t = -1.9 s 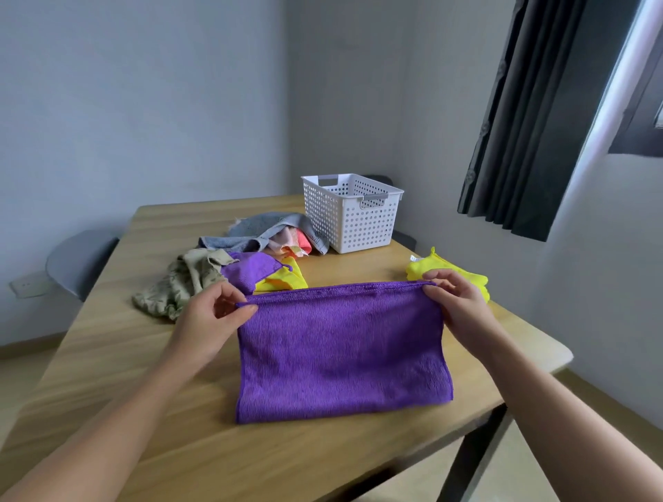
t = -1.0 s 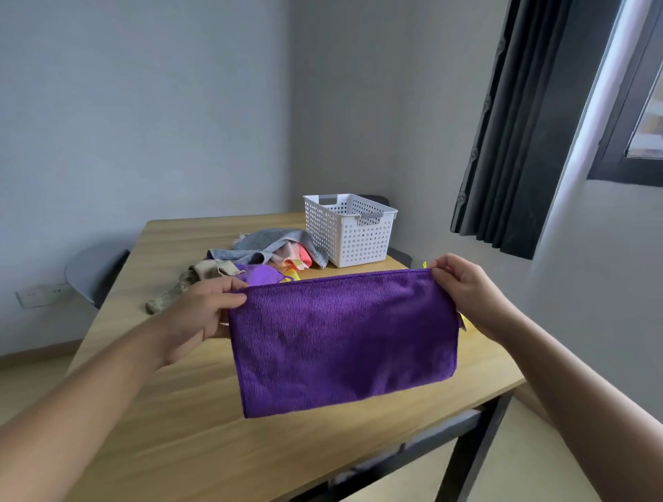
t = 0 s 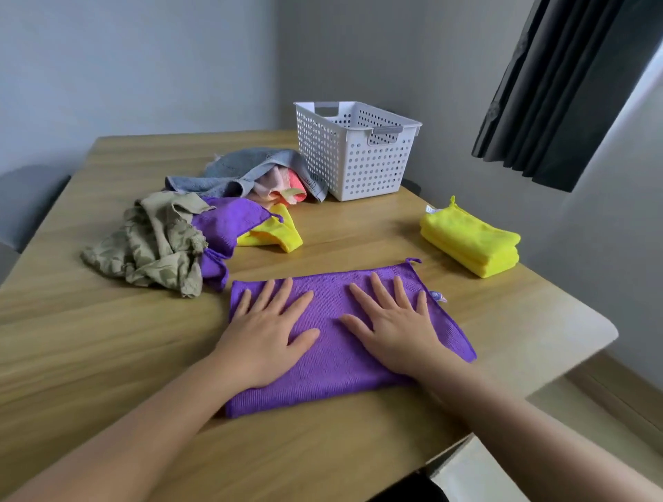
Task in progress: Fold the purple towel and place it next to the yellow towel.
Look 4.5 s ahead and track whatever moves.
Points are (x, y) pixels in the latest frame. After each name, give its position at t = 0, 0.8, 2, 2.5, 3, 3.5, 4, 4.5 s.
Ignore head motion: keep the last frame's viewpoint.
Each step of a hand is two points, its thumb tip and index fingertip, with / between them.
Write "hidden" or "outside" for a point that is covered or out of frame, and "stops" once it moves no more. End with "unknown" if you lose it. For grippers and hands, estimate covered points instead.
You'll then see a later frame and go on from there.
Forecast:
purple towel: (334, 333) (335, 329) (346, 370) (347, 397) (354, 423) (352, 358) (350, 326) (356, 329)
left hand: (314, 330)/(312, 283) (334, 356)/(313, 304) (335, 413)/(313, 341) (348, 447)/(313, 375) outside/(310, 486) (294, 311)/(280, 339) (295, 277)/(287, 296) (318, 274)/(320, 253)
right hand: (344, 319)/(349, 282) (335, 348)/(343, 302) (391, 417)/(373, 327) (408, 495)/(374, 443) (454, 484)/(414, 452) (427, 324)/(408, 330) (413, 291)/(409, 298) (398, 288)/(403, 288)

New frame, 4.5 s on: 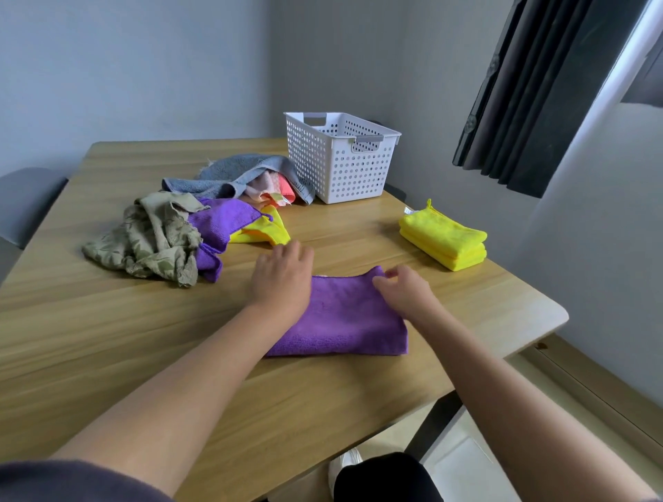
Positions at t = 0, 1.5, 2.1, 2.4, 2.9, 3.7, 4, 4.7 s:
purple towel: (338, 316) (329, 318) (340, 322) (337, 319) (329, 317) (324, 317) (330, 333) (363, 365)
left hand: (304, 265)/(305, 247) (366, 309)/(370, 281) (369, 316)/(374, 282) (369, 315)/(372, 281) (326, 315)/(318, 280) (321, 310)/(305, 275) (325, 328)/(304, 305) (352, 419)/(348, 338)
right hand: (376, 278)/(381, 280) (382, 340)/(377, 355) (437, 364)/(439, 384) (440, 355)/(442, 369) (337, 322)/(352, 289) (331, 309)/(357, 281) (347, 308)/(359, 278) (399, 454)/(384, 355)

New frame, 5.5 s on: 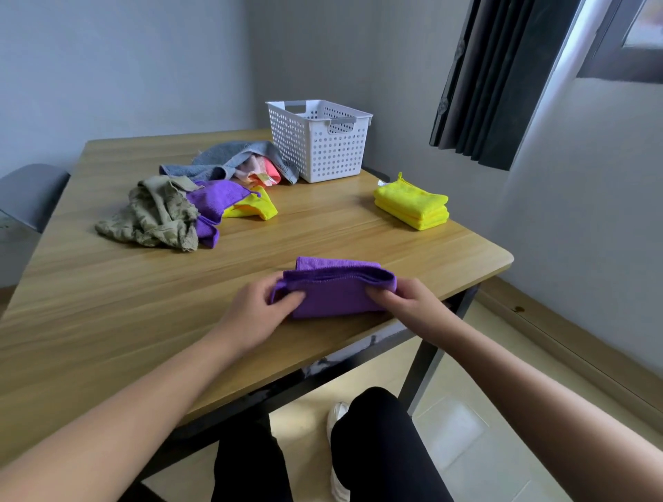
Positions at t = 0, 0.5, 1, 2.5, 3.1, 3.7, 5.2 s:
purple towel: (337, 289) (338, 281) (344, 285) (370, 235) (384, 219) (390, 227) (390, 227)
purple towel: (215, 203) (215, 203) (215, 203) (215, 203) (215, 203) (215, 203) (287, 217)
left hand: (307, 293)/(312, 287) (308, 248)/(299, 270) (300, 256)/(299, 241) (280, 247)/(275, 230) (280, 247)/(275, 228) (240, 238)/(236, 223) (206, 227)/(203, 220)
right hand: (362, 284)/(363, 302) (372, 249)/(376, 269) (385, 256)/(381, 240) (334, 236)/(330, 218) (345, 218)/(349, 203) (315, 218)/(315, 193) (319, 204)/(317, 204)

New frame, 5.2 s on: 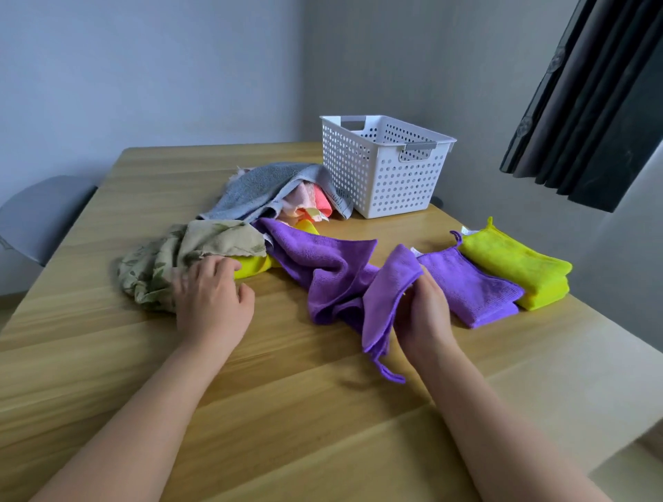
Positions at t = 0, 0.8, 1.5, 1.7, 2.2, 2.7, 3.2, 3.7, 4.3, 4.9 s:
purple towel: (347, 279) (350, 300) (345, 296) (346, 297) (388, 327) (431, 298) (397, 263) (352, 286) (355, 348) (356, 367)
left hand: (238, 288)/(235, 276) (280, 263)/(290, 260) (350, 319)/(359, 316) (317, 297)/(322, 299) (311, 298)/(320, 287) (261, 180)/(270, 185) outside (240, 60)/(231, 102) (248, 301)/(263, 299) (252, 434)/(257, 414)
right hand: (396, 270)/(395, 273) (425, 291)/(421, 246) (366, 294)/(375, 309) (389, 298)/(382, 293) (423, 298)/(410, 293) (509, 209)/(518, 188) outside (507, 108)/(485, 100) (465, 298)/(449, 294) (464, 406)/(444, 377)

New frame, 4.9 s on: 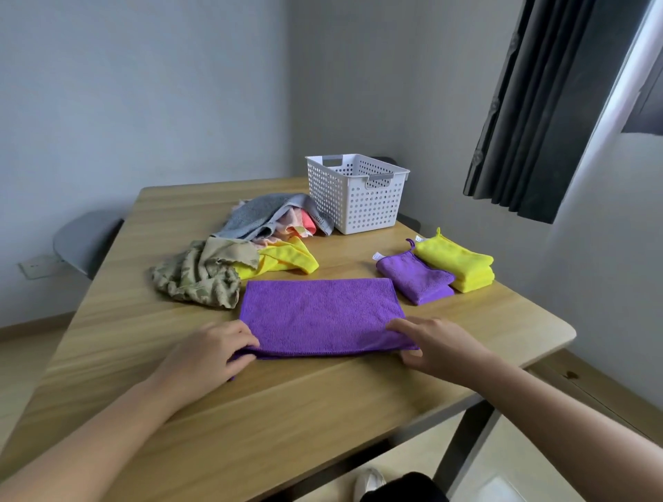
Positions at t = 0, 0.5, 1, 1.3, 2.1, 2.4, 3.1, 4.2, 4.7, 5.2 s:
purple towel: (323, 317) (324, 338) (323, 385) (323, 385) (331, 311) (338, 311) (326, 361) (326, 355) (327, 357) (332, 371)
left hand: (256, 367)/(259, 355) (242, 274)/(239, 292) (257, 329)/(255, 325) (256, 327)/(252, 329) (250, 256)/(256, 262) (250, 236)/(254, 241) (321, 332)/(318, 306) (304, 362)/(286, 323) (294, 366)/(267, 331) (320, 363)/(321, 322)
right hand: (401, 348)/(389, 331) (417, 277)/(403, 270) (382, 325)/(382, 319) (384, 323)/(389, 324) (423, 261)/(422, 269) (427, 239)/(420, 246) (328, 334)/(335, 307) (341, 370)/(348, 331) (382, 356)/(392, 324) (344, 353)/(368, 324)

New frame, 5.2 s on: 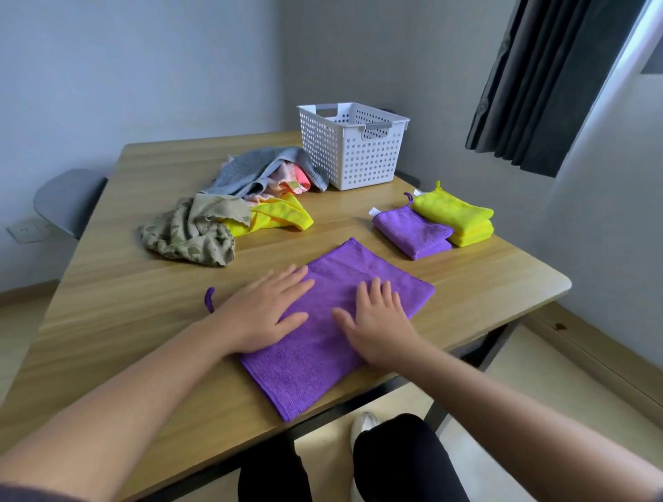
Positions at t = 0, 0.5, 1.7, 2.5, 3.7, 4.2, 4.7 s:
purple towel: (326, 323) (331, 322) (329, 338) (326, 289) (332, 292) (333, 291) (322, 293)
left hand: (313, 315)/(314, 276) (319, 287)/(296, 251) (293, 443)/(319, 402) (271, 260)/(271, 274) (343, 276)/(340, 251) (341, 274)/(339, 250) (314, 279)/(303, 251)
right hand: (338, 306)/(363, 278) (351, 280)/(356, 245) (405, 389)/(381, 368) (359, 256)/(359, 267) (383, 281)/(381, 297) (354, 261)/(351, 246) (333, 276)/(343, 249)

